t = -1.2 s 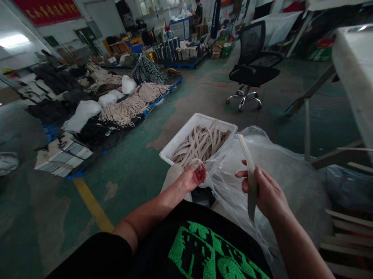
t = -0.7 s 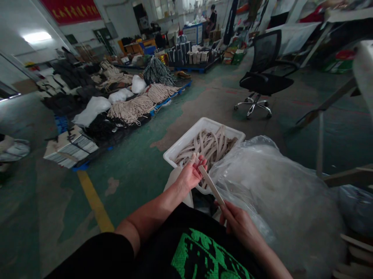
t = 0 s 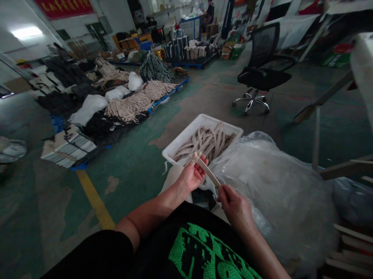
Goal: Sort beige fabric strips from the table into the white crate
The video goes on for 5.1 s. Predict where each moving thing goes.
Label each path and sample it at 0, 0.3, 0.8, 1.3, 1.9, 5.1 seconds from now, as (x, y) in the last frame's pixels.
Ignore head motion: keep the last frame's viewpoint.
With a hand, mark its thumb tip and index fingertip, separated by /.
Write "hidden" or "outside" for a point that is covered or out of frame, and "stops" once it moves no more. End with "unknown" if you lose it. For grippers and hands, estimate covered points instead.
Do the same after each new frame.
left hand: (195, 154)/(199, 154) (195, 154)/(198, 154) (208, 165)/(211, 168) (210, 165)/(215, 165) (214, 167)/(216, 168) (251, 165)/(254, 159)
right hand: (218, 189)/(217, 193) (217, 189)/(216, 192) (214, 183)/(212, 189) (223, 194)/(222, 198) (225, 186)/(223, 196) unknown

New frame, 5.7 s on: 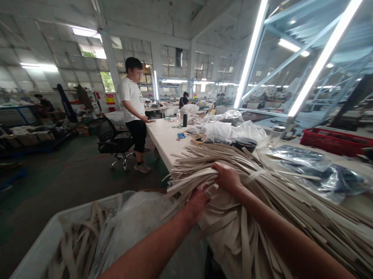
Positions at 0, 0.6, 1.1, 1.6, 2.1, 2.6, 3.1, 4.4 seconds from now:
bunch of beige fabric strips: (201, 178) (197, 156) (41, 170) outside outside outside outside (163, 278)
left hand: (216, 188)/(213, 181) (175, 145)/(177, 145) (38, 146)/(47, 152) outside outside unknown

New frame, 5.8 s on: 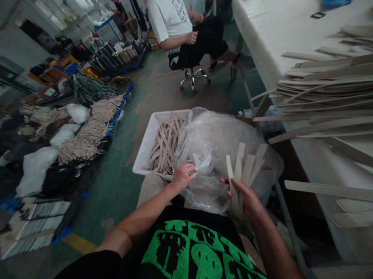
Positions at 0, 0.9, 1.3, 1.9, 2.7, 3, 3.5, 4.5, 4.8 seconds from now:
bunch of beige fabric strips: (241, 190) (235, 194) (225, 193) (223, 173) (211, 164) (206, 163) (193, 187) (189, 183) (189, 185)
beige fabric strip: hidden hidden hidden hidden hidden hidden hidden (173, 179) (166, 182)
clear plastic sleeve: (201, 164) (203, 174) (207, 191) (188, 173) (187, 181) (188, 186) (165, 167) hidden hidden
left hand: (197, 173)/(197, 172) (204, 183)/(205, 182) (205, 200)/(206, 202) (182, 183)/(188, 171) (179, 196)/(183, 194) (189, 209)/(186, 212) (155, 159)/(158, 161) (166, 173)/(172, 172) (152, 167)/(156, 168)
right hand: (230, 178)/(222, 181) (224, 181)/(215, 180) (214, 184)/(209, 187) (208, 168)/(203, 168) (198, 163)/(197, 161) (191, 163)/(191, 161) (179, 190)/(186, 200) (175, 186)/(181, 193) (178, 196)/(185, 202)

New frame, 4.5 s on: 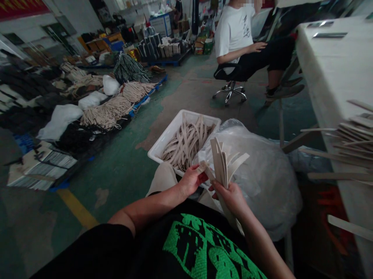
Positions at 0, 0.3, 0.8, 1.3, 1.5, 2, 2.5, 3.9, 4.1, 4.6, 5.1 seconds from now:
bunch of beige fabric strips: (224, 182) (223, 184) (216, 178) (218, 175) (218, 176) (220, 175) (218, 174) (265, 190) (271, 190) (264, 197) (263, 185)
beige fabric strip: (209, 174) (201, 173) (191, 159) (199, 167) (199, 167) (204, 174) (204, 176) hidden hidden hidden hidden
left hand: (207, 166)/(207, 167) (193, 156)/(192, 158) (197, 167)/(201, 170) (199, 166)/(202, 167) (202, 167)/(203, 168) (202, 166)/(203, 167) (208, 174)/(209, 176) unknown
right hand: (211, 181)/(211, 189) (211, 190)/(213, 198) (207, 182)/(209, 191) (208, 181)/(209, 189) (209, 180)/(210, 186) (209, 180)/(210, 187) (208, 176)/(208, 183) (251, 182)/(248, 184) (256, 184)/(252, 185) (251, 189)/(247, 191) (247, 181)/(241, 185)

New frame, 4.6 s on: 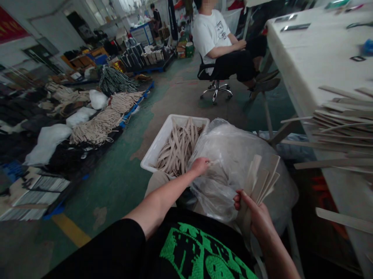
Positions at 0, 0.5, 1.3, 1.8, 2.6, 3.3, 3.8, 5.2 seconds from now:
bunch of beige fabric strips: (254, 198) (249, 186) (259, 183) (256, 175) (228, 178) (225, 173) (224, 192) (212, 196)
clear plastic sleeve: hidden (206, 183) (216, 186) (191, 185) (206, 183) (202, 193) (188, 168) hidden
left hand: (211, 166)/(211, 165) (204, 181)/(203, 185) (195, 199)/(201, 190) (178, 183)/(182, 180) (207, 198)/(204, 182) (199, 219)/(197, 221) (178, 169)/(179, 173) (179, 163)/(181, 164)
right hand: (240, 191)/(238, 192) (232, 184)/(229, 188) (238, 184)/(243, 178) (238, 170)/(244, 167) (210, 180)/(215, 174) (208, 174)/(212, 170) (211, 190)/(208, 197) (205, 201)/(210, 203)

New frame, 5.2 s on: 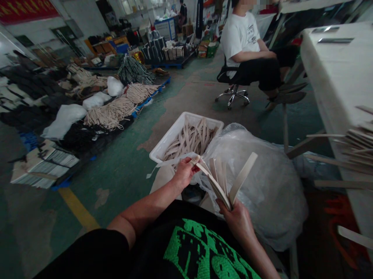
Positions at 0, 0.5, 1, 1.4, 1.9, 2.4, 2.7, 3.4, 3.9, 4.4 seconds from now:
bunch of beige fabric strips: (224, 195) (229, 197) (230, 192) (223, 185) (228, 192) (228, 186) (233, 192) (227, 179) (256, 194) (265, 197)
beige fabric strip: (205, 172) (208, 176) (202, 174) (195, 167) (199, 175) (208, 181) (204, 178) (207, 178) (196, 118) (195, 142)
left hand: (199, 157)/(198, 160) (199, 162)/(196, 166) (202, 171)/(201, 173) (202, 174)/(201, 177) (203, 173)/(199, 176) (209, 176)/(206, 177) (206, 174)/(202, 175) (217, 182)/(211, 185) (201, 117)/(196, 118) (191, 157)/(188, 155)
right hand: (217, 198)/(220, 201) (221, 197)/(220, 209) (219, 196)/(222, 198) (213, 191)/(215, 190) (216, 190)/(218, 191) (218, 187)/(218, 185) (219, 190)/(221, 190) (216, 180)/(218, 182) (243, 186)/(240, 193) (255, 187)/(250, 192)

